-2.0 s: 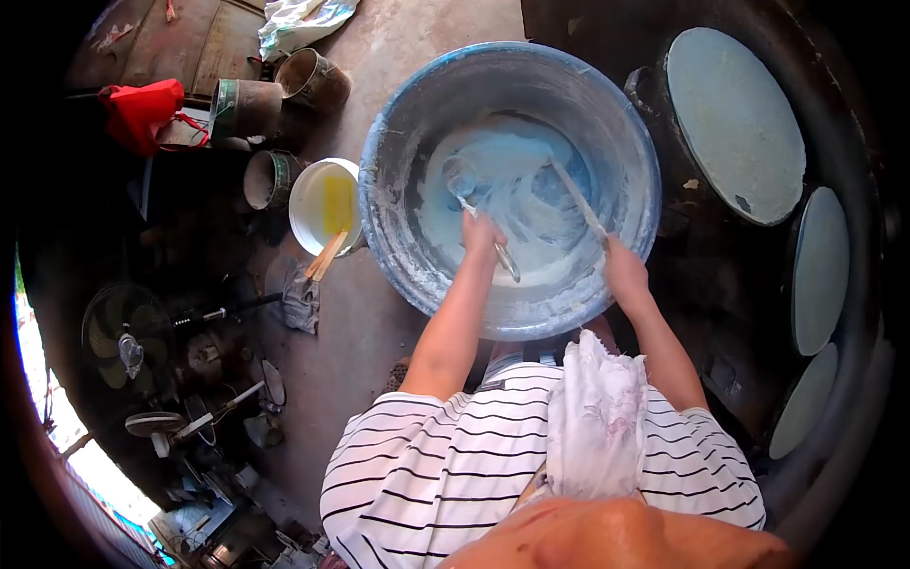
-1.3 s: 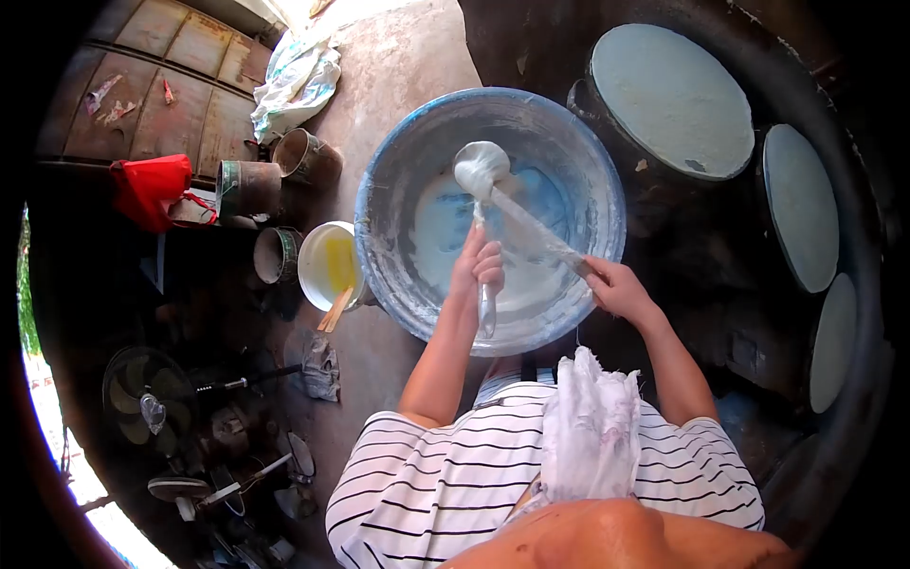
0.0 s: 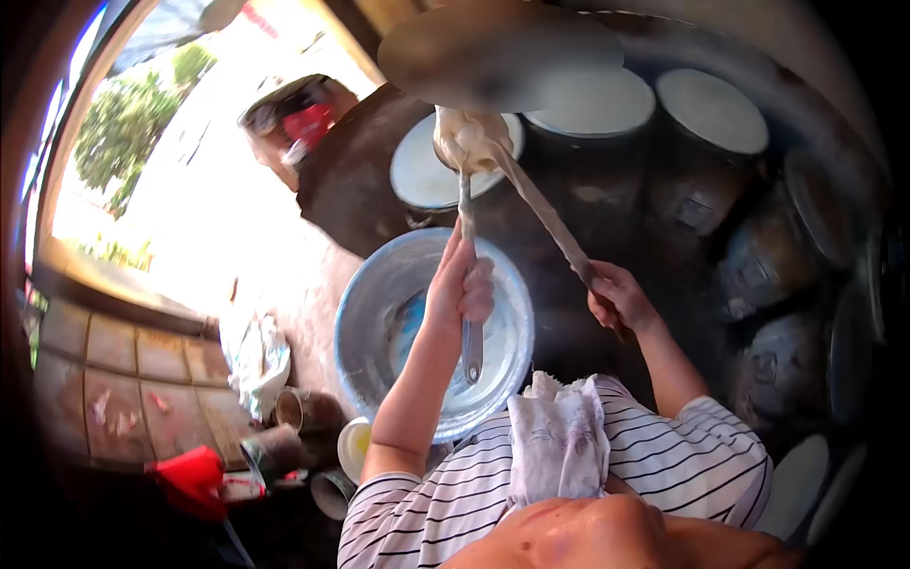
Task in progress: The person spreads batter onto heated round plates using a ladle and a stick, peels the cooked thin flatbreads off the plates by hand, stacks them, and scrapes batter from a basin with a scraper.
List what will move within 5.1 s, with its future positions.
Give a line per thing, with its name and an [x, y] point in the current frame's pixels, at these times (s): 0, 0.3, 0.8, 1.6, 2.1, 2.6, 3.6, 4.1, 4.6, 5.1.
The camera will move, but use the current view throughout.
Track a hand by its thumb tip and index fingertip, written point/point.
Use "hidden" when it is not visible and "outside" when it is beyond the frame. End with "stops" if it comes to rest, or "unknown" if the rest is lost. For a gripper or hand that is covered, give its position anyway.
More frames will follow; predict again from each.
metal ladle: [466, 206] [739, 94] [851, 176] [813, 148] [794, 125] [787, 127] [797, 169] [794, 162] [795, 172] [784, 98]
long flat spreading stick: [552, 223] [779, 177] [830, 258] [830, 203] [837, 187] [826, 181] [821, 175] [806, 162] [834, 200] [761, 149]
left hand: [460, 244]/[469, 224] [727, 121]/[719, 149] [848, 175]/[841, 176] [811, 156]/[810, 147] [789, 133]/[792, 124] [784, 141]/[780, 131] [797, 196]/[790, 177] [795, 187]/[788, 163] [797, 195]/[791, 174] [790, 109]/[785, 90]
right hand: [594, 279]/[574, 267] [790, 227]/[775, 204] [815, 277]/[821, 277] [816, 224]/[821, 214] [832, 215]/[831, 207] [830, 215]/[830, 205] [838, 207]/[833, 194] [827, 187]/[822, 176] [847, 230]/[844, 216] [759, 160]/[757, 159]

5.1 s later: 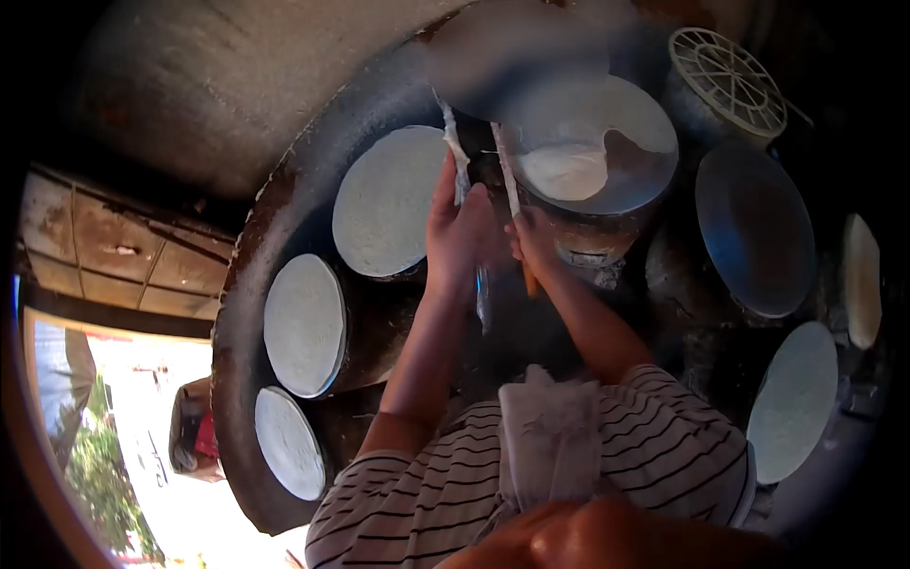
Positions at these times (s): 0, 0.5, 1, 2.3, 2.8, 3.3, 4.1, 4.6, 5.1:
metal ladle: [461, 174] [436, 185] [540, 150] [597, 150] [595, 104] [811, 230] [804, 220] [777, 181] [761, 178]
long flat spreading stick: [512, 195] [597, 223] [654, 195] [648, 220] [731, 264] [797, 309] [819, 273] [805, 252] [793, 211]
left hand: [479, 187]/[456, 148] [447, 226]/[435, 180] [547, 189]/[533, 146] [602, 152]/[604, 165] [589, 109]/[576, 132] [804, 217]/[792, 230] [806, 235]/[806, 214] [766, 203]/[771, 182] [755, 203]/[756, 173]
right hand: [516, 217]/[517, 210] [589, 228]/[595, 218] [652, 221]/[651, 207] [655, 251]/[653, 243] [649, 232]/[649, 212] [760, 374]/[766, 365] [798, 319]/[803, 305] [783, 303]/[787, 287] [788, 262]/[789, 244]

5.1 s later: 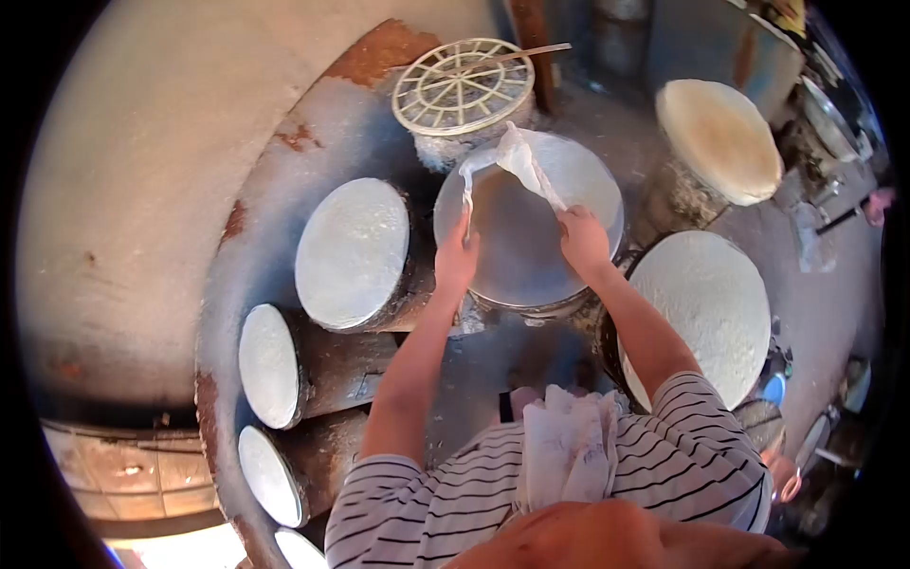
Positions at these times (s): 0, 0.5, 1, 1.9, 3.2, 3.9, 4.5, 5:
metal ladle: [468, 196] [484, 241] [515, 271] [502, 298] [366, 354] [528, 255] [500, 250] [501, 276]
long flat spreading stick: [543, 182] [554, 190] [525, 202] [593, 236] [548, 306] [585, 233] [590, 264] [570, 315]
left hand: [475, 225]/[461, 197] [490, 287]/[474, 256] [519, 324]/[504, 294] [516, 334]/[493, 307] [392, 376]/[378, 326] [530, 298]/[516, 254] [498, 237]/[487, 256] [511, 257]/[504, 271]
right hand: [569, 233]/[559, 215] [592, 209]/[579, 196] [580, 211]/[566, 203] [644, 256]/[629, 246] [554, 348]/[558, 332] [605, 273]/[603, 253] [618, 314]/[616, 298] [574, 355]/[571, 345]

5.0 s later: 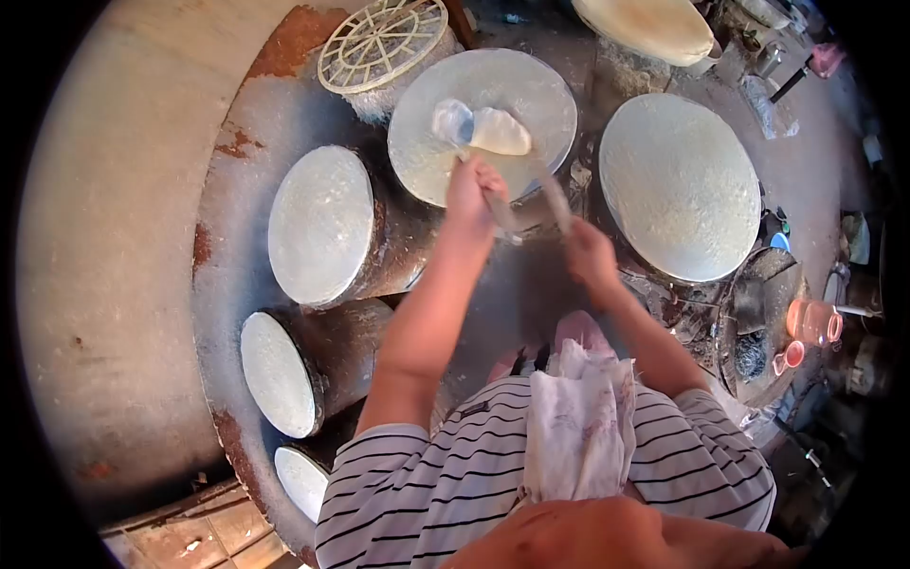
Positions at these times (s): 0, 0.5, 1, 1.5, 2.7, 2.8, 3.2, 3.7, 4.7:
metal ladle: [468, 159] [424, 175] outside [548, 545] [500, 553] stops
long flat spreading stick: [553, 196] [513, 177] [462, 479] [425, 545] outside outside outside outside outside
thin round flatbread: [391, 564] [391, 564] [391, 564] [391, 564] [391, 564] outside outside outside outside
left hand: [473, 147]/[471, 161] [438, 190]/[443, 218] outside [545, 552]/[552, 554] outside outside outside outside outside
right hand: [572, 234]/[566, 227] [587, 202]/[573, 187] [504, 440]/[489, 441] [442, 526]/[432, 523] [350, 562]/[349, 560] [351, 566]/[350, 564] outside outside outside/[354, 565]

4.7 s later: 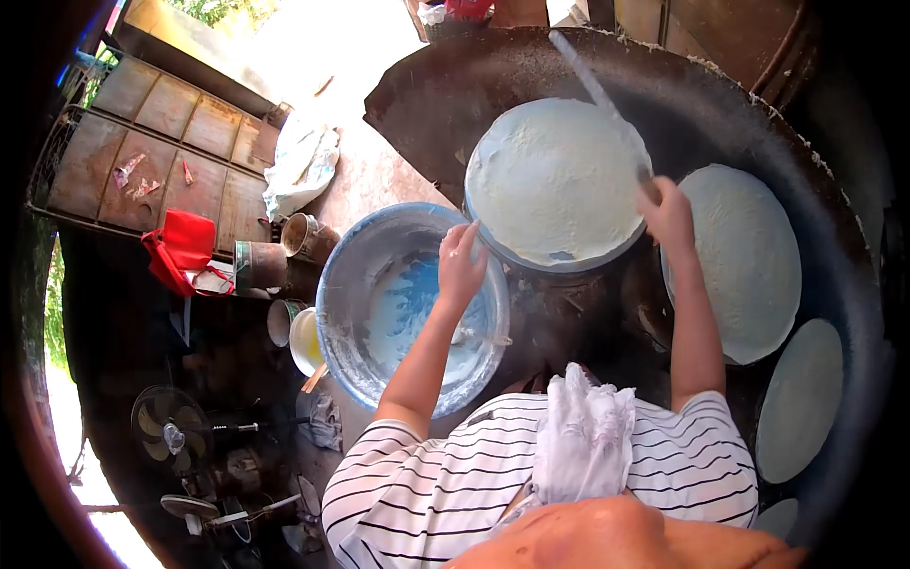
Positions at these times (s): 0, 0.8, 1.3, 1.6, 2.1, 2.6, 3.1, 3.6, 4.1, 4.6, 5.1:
long flat spreading stick: [609, 111] [521, 208] [501, 212] [521, 195] [509, 176] [542, 243] [767, 385] outside outside outside outside
left hand: [484, 248]/[477, 221] [439, 306]/[441, 292] [442, 321]/[445, 307] [452, 329]/[456, 315] [470, 334]/[476, 319] [496, 345]/[507, 336] [689, 392]/[715, 383] [616, 530]/[626, 540] outside outside outside
right hand: [639, 192]/[646, 191] [542, 278]/[551, 258] [524, 267]/[528, 249] [544, 252]/[548, 237] [532, 218]/[535, 211] [556, 301]/[560, 285] [724, 448]/[740, 435] outside outside outside outside

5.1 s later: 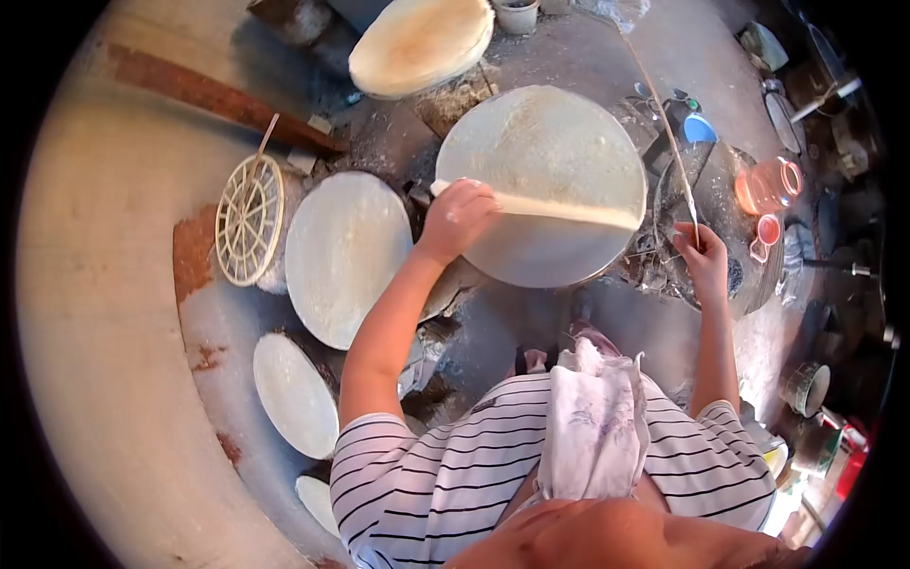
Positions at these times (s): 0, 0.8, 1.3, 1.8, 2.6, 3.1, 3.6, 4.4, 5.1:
metal ladle: hidden hidden hidden hidden [607, 534] [659, 528] [667, 525] [678, 521] [675, 531]
long flat spreading stick: [674, 156] [683, 110] [654, 82] [519, 118] outside [645, 546] [652, 537] [664, 523] [662, 529]
thin round flatbread: [542, 164] outside [408, 28] [371, 54] hidden hidden hidden hidden hidden
yellow plastic scraper: [748, 451] [748, 451] [748, 451] [748, 451] [748, 451] [748, 451] [748, 451] [597, 539] [693, 489]
left hand: [497, 213]/[492, 207] outside [383, 68]/[384, 72] [437, 196]/[425, 188] [599, 544]/[596, 536] [651, 530]/[651, 524] [676, 528]/[672, 522] [677, 515]/[679, 508] [681, 525]/[675, 513]
right hand: [678, 241]/[678, 232] [680, 197]/[677, 192] [645, 164]/[644, 166] [537, 150]/[530, 143] outside [647, 544]/[639, 535] [760, 476]/[752, 472] [610, 556]/[604, 558] [690, 525]/[690, 521]

